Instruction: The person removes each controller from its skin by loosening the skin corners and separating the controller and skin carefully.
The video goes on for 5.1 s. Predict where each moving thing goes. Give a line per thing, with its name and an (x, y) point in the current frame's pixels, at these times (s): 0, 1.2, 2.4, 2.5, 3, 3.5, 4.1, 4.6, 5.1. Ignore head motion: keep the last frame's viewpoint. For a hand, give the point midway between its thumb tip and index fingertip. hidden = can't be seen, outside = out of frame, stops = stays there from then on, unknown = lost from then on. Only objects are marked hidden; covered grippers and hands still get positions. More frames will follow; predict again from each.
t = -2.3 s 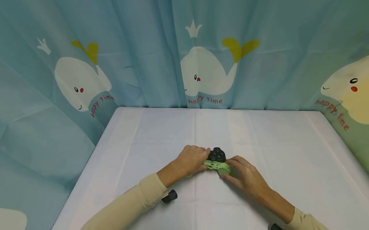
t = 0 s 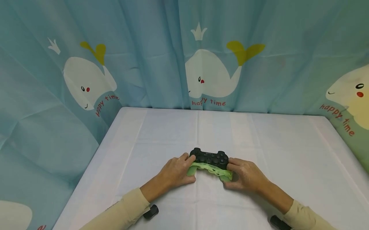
left hand: (192, 169) (189, 171) (189, 171) (189, 171) (187, 173) (186, 175) (186, 178) (190, 169) (194, 166)

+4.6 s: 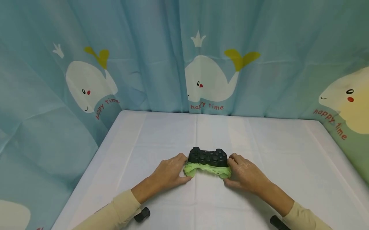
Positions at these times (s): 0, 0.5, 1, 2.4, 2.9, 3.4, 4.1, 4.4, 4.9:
light green silicone controller skin: (208, 169) (208, 169) (208, 170) (209, 170) (208, 169) (209, 169) (213, 174) (213, 170) (215, 170)
left hand: (189, 170) (193, 167) (192, 171) (191, 172) (190, 168) (192, 169) (206, 173) (200, 157) (206, 155)

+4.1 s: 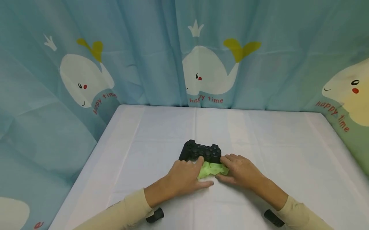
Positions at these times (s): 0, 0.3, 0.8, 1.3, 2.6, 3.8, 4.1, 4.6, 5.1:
light green silicone controller skin: (212, 169) (213, 165) (214, 165) (212, 163) (221, 175) (211, 176) (206, 173) (210, 178) (210, 182)
left hand: (205, 168) (199, 152) (205, 150) (205, 148) (203, 154) (201, 168) (198, 164) (200, 165) (198, 178)
right hand: (220, 171) (223, 165) (221, 164) (220, 166) (231, 180) (225, 178) (231, 178) (236, 182) (229, 175)

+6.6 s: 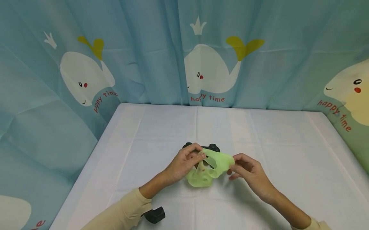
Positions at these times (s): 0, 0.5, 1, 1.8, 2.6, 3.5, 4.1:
light green silicone controller skin: (210, 168) (213, 179) (227, 161) (254, 154) (254, 159) stops
left hand: (205, 156) (217, 162) (213, 155) (239, 155) (245, 164) (181, 137) unknown
right hand: (231, 165) (220, 172) (236, 157) (267, 149) (270, 153) (231, 151) unknown

